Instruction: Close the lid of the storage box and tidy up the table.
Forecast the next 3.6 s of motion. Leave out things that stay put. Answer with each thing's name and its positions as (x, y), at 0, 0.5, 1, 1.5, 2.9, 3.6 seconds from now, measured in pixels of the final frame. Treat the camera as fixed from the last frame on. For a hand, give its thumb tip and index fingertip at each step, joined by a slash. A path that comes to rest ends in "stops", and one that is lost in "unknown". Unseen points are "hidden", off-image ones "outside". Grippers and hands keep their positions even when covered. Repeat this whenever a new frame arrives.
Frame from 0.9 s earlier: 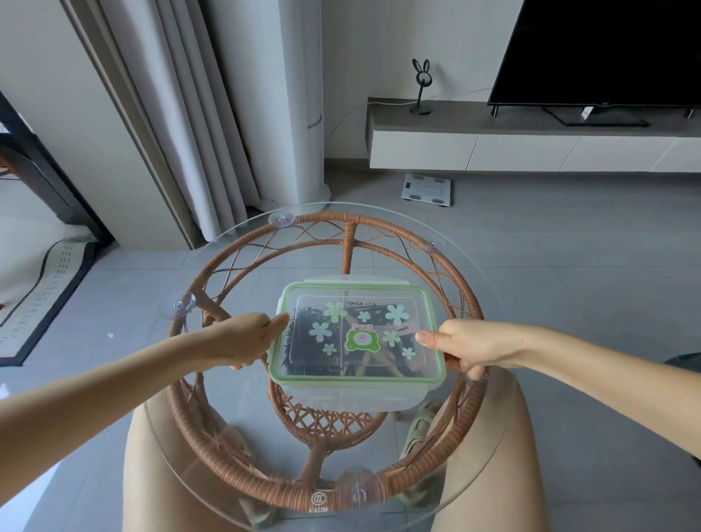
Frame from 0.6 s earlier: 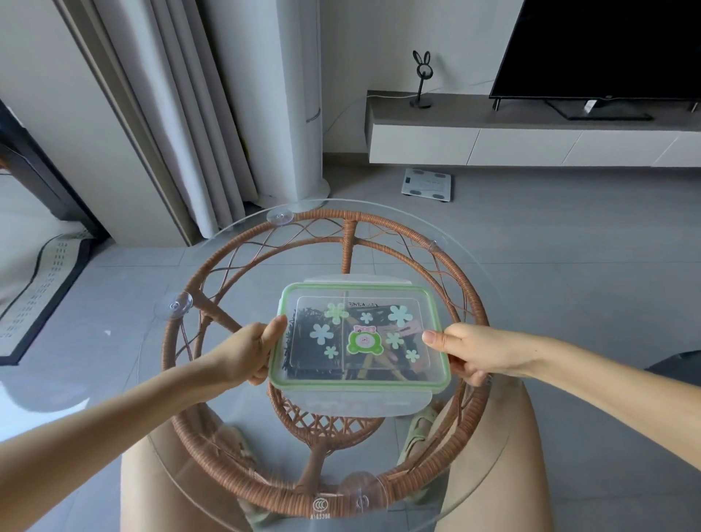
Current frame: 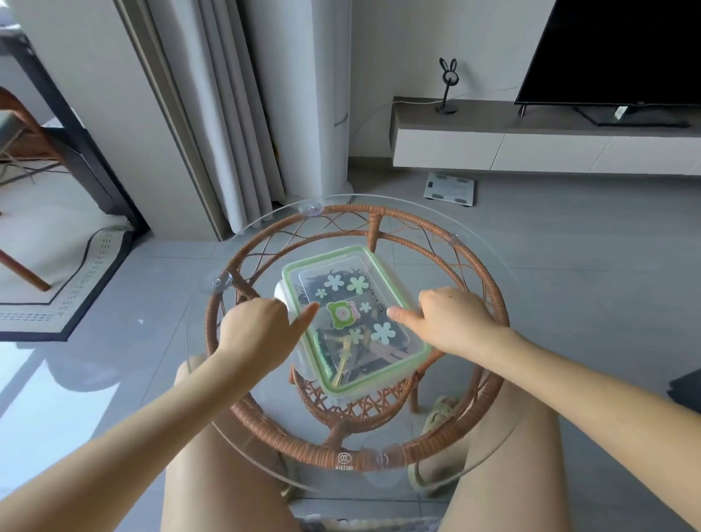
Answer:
clear storage box with green floral lid: (353, 319) (353, 321) (350, 322) (133, 410) (296, 385) (354, 352)
left hand: (315, 301)/(272, 338) (313, 313)/(300, 358) (294, 336)/(315, 357) (89, 454)/(67, 452) (266, 414)/(250, 415) (330, 361)/(320, 353)
right hand: (386, 302)/(431, 323) (386, 303)/(419, 328) (392, 309)/(396, 328) (243, 373)/(247, 389) (410, 290)/(422, 274) (409, 288)/(420, 272)

